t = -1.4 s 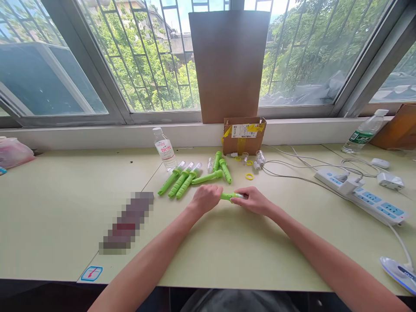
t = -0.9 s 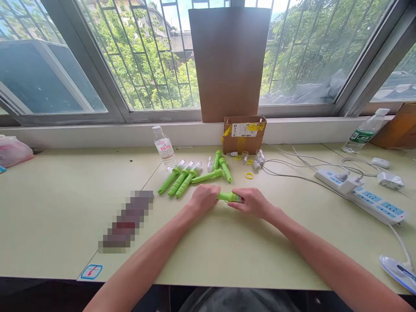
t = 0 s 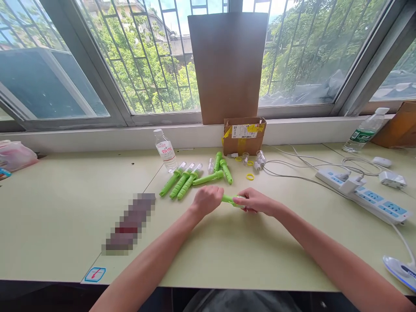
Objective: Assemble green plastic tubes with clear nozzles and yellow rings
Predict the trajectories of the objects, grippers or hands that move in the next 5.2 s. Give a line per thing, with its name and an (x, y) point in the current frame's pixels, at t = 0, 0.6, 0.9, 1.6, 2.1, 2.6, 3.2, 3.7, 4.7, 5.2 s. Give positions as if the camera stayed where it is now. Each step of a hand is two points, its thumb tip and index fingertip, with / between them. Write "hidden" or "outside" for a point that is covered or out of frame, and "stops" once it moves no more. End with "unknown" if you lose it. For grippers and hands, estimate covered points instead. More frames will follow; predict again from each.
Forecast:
green tube with clear nozzle: (227, 199) (226, 200) (228, 198) (227, 199) (228, 202) (229, 199) (232, 197) (233, 195) (195, 179) (195, 180)
left hand: (215, 194)/(216, 196) (216, 201)/(215, 203) (216, 197)/(217, 198) (220, 202)/(218, 204) (225, 210)/(223, 215) (222, 204)/(222, 206) (223, 201)/(223, 201) (224, 195)/(225, 195) (195, 185)/(198, 172) (195, 185)/(199, 172)
right hand: (232, 202)/(241, 210) (230, 207)/(236, 200) (231, 205)/(237, 202) (239, 200)/(238, 199) (240, 191)/(237, 193) (247, 195)/(242, 197) (249, 199)/(244, 198) (247, 196)/(242, 194) (242, 190)/(241, 176) (241, 191)/(239, 179)

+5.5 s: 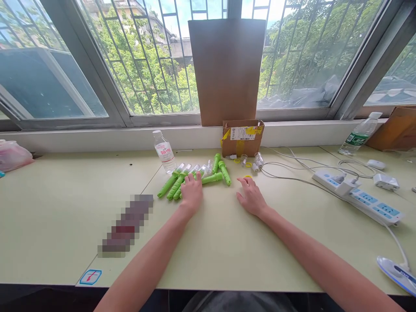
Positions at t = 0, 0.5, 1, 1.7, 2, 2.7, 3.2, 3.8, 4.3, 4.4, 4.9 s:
green plastic tube: (208, 179) (208, 179) (209, 179) (214, 185) (215, 185) (221, 194) stops
yellow ring: (248, 177) (248, 177) (248, 177) (248, 177) (248, 177) (247, 179) (248, 181) (242, 181) (241, 192) (240, 193) (244, 191)
left hand: (194, 186)/(197, 174) (194, 184)/(195, 175) (201, 185)/(202, 184) (215, 192)/(212, 186) (215, 191)/(213, 186) (223, 196)/(217, 196) stops
right hand: (239, 193)/(238, 180) (239, 193)/(237, 181) (239, 193)/(237, 181) (238, 194)/(235, 188) (238, 193)/(236, 191) (239, 192)/(239, 183) (240, 191)/(242, 185) (246, 187)/(238, 179) (240, 187)/(241, 195) (240, 188)/(241, 197) (242, 188)/(244, 191)

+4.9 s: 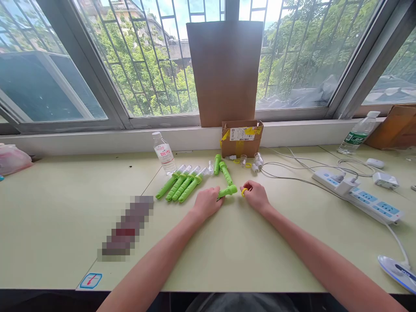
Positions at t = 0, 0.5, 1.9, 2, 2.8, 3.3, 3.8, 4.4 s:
yellow ring: (244, 192) (246, 191) (246, 186) (246, 188) (244, 183) (239, 185) stops
right hand: (242, 188)/(244, 192) (244, 192)/(242, 185) (246, 185)/(245, 179) (246, 186)/(246, 178) (243, 184)/(242, 180) (239, 191)/(238, 185) (239, 194)/(234, 188) (240, 193)/(234, 188)

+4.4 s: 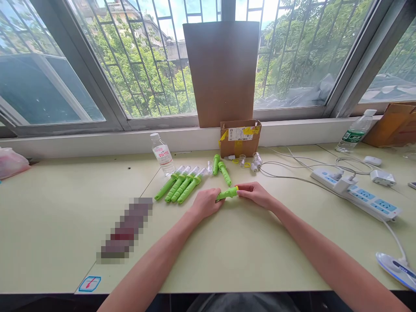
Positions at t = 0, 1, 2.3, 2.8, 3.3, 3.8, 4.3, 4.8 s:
left hand: (223, 199)/(217, 201) (223, 199)/(219, 199) (223, 198)/(221, 200) (226, 199)/(222, 200) (232, 197)/(224, 200) (230, 192)/(232, 202) (227, 191)/(231, 201) (231, 192)/(229, 195)
right hand: (239, 193)/(233, 188) (238, 187)/(232, 186) (233, 196)/(232, 180) (232, 195)/(232, 181) (232, 194)/(233, 179) (232, 195)/(233, 177) (232, 194)/(231, 180) (232, 193)/(234, 177)

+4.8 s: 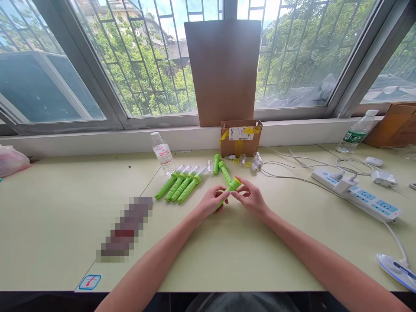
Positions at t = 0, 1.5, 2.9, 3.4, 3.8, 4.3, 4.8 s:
left hand: (231, 192)/(230, 195) (230, 193)/(228, 195) (228, 190)/(232, 199) (230, 195)/(225, 197) (227, 191)/(222, 196) (223, 186)/(225, 199) (225, 187)/(221, 193)
right hand: (233, 193)/(235, 177) (233, 194)/(243, 188) (232, 195)/(241, 188) (238, 187)/(248, 185) stops

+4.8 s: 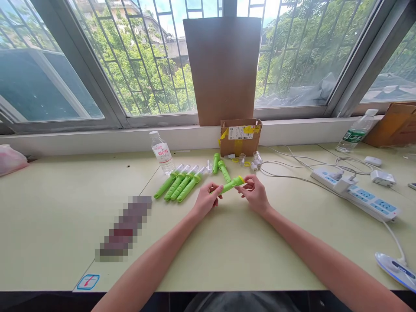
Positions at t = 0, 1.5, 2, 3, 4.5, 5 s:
right hand: (237, 188)/(245, 183) (234, 191)/(239, 188) (235, 191)/(242, 181) (236, 188)/(248, 183) (237, 188)/(244, 188) (243, 181)/(244, 185)

